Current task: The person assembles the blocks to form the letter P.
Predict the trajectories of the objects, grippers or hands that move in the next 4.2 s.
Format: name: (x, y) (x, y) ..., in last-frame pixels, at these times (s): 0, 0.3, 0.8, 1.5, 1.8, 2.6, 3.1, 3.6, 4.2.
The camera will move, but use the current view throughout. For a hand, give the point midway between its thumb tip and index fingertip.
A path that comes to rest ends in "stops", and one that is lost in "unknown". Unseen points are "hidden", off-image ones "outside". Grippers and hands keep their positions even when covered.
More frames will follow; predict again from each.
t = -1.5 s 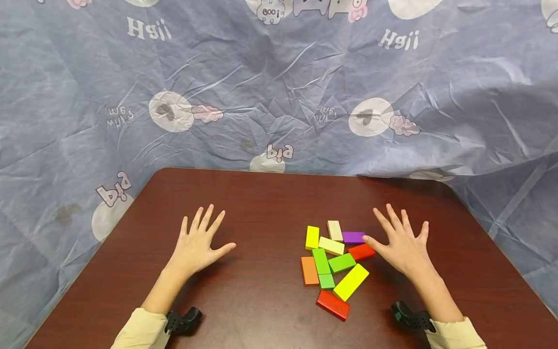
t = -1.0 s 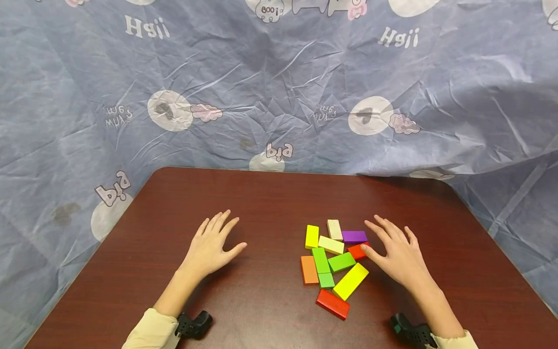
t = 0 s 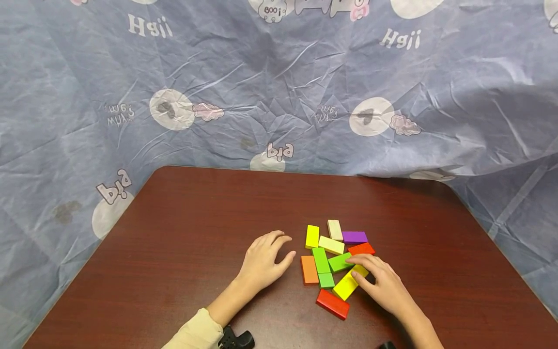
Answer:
orange block: (310, 269) (310, 269) (310, 269) (301, 268) (289, 261) (279, 253) stops
long yellow block: (350, 281) (350, 281) (350, 281) (350, 282) (354, 285) (343, 270) (295, 291) (284, 289) (276, 290)
left hand: (299, 247) (302, 252) (318, 276) (313, 276) (302, 266) (290, 252) stops
right hand: (356, 268) (353, 274) (350, 284) (353, 286) (357, 287) (344, 270) (295, 294) (279, 293) (280, 282)

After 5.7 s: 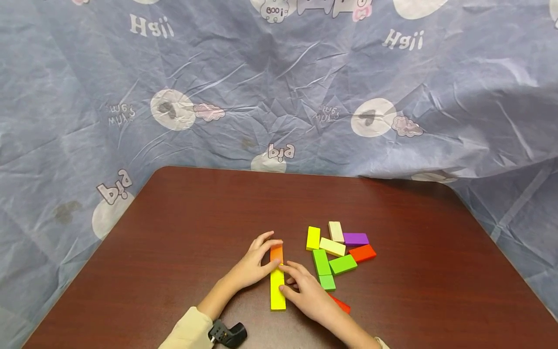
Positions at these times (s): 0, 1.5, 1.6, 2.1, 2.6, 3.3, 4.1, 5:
short yellow block: (313, 238) (282, 227) (278, 226) (276, 230) stops
cream wooden block: (336, 232) (336, 232) (336, 232) (336, 232) (336, 232) (336, 232) (311, 226) (296, 220)
right hand: (285, 276) (286, 236) (284, 234) (280, 239) (282, 241) (314, 236) (315, 234) (298, 232)

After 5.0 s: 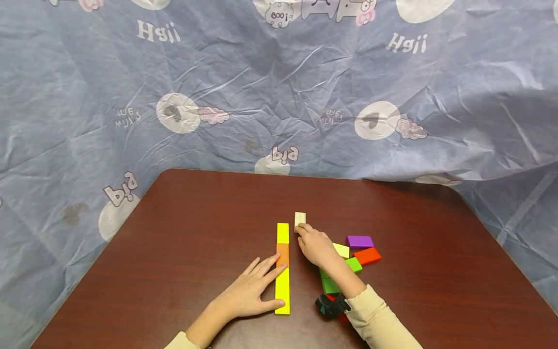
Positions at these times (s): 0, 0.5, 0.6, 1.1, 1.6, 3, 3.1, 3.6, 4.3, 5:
cream wooden block: (300, 222) (286, 211) (284, 212) stops
pale yellow block: (340, 250) (340, 250) (340, 250) (340, 250) (340, 250) (335, 249) (336, 248) (331, 244) (315, 237) (303, 228)
right hand: (302, 234) (290, 220) (288, 221) (286, 225) (286, 226) (337, 246) (339, 248) (337, 244) (322, 247) (308, 242)

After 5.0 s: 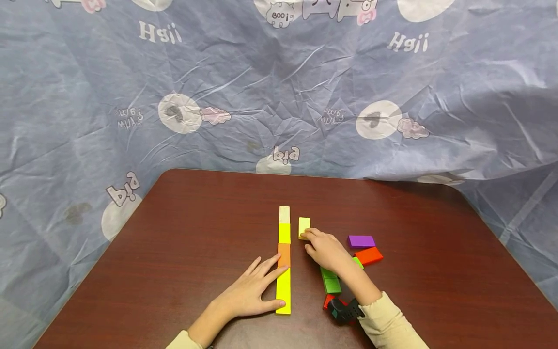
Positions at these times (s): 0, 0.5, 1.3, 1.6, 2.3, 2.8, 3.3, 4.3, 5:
orange block: (284, 255) (284, 255) (284, 255) (284, 255) hidden hidden (303, 260) (306, 265) (306, 265)
long yellow block: (283, 291) (283, 291) (283, 290) (283, 290) hidden hidden (304, 298) (307, 303) (308, 304)
short yellow block: (284, 233) (284, 233) (284, 233) (284, 233) (289, 233) (295, 236) (302, 238) (305, 241) (306, 242)
cream wooden block: (284, 214) (284, 214) (284, 214) (284, 214) (288, 215) (294, 217) (301, 219) (304, 222) (305, 222)
pale yellow block: (304, 228) (307, 206) (284, 198) (283, 198) (288, 199) (294, 200) (300, 202) (304, 204) (304, 205)
right hand: (309, 241) (312, 216) (289, 207) (289, 209) (293, 211) unknown

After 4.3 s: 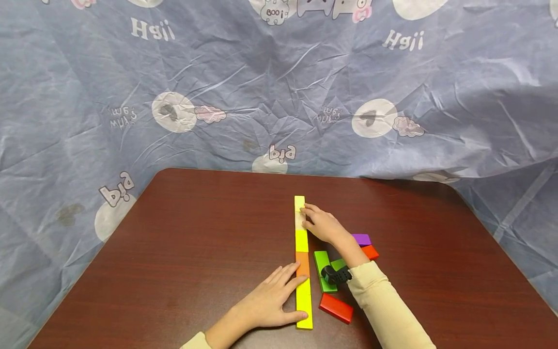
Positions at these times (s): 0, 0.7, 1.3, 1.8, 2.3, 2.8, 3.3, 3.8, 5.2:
purple block: (361, 239) (357, 238) (353, 237) (327, 233) (328, 228) (327, 209) (317, 201) stops
left hand: (315, 296) (314, 282) (317, 291) (317, 293) unknown
right hand: (308, 216) (346, 226) (361, 239) (336, 238) (335, 234) (334, 214) (323, 208) (321, 208) (340, 231)

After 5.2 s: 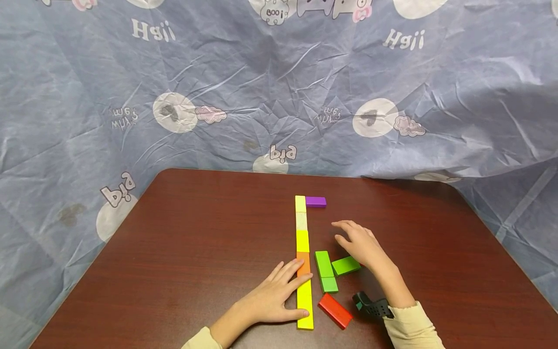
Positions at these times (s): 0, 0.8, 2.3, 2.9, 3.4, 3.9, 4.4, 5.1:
green rectangular block: (324, 264) (325, 254) (338, 226) (340, 213) (336, 209) stops
right hand: (340, 231) (328, 253) (342, 229) (345, 215) (342, 212) (343, 211) (348, 213) (377, 241)

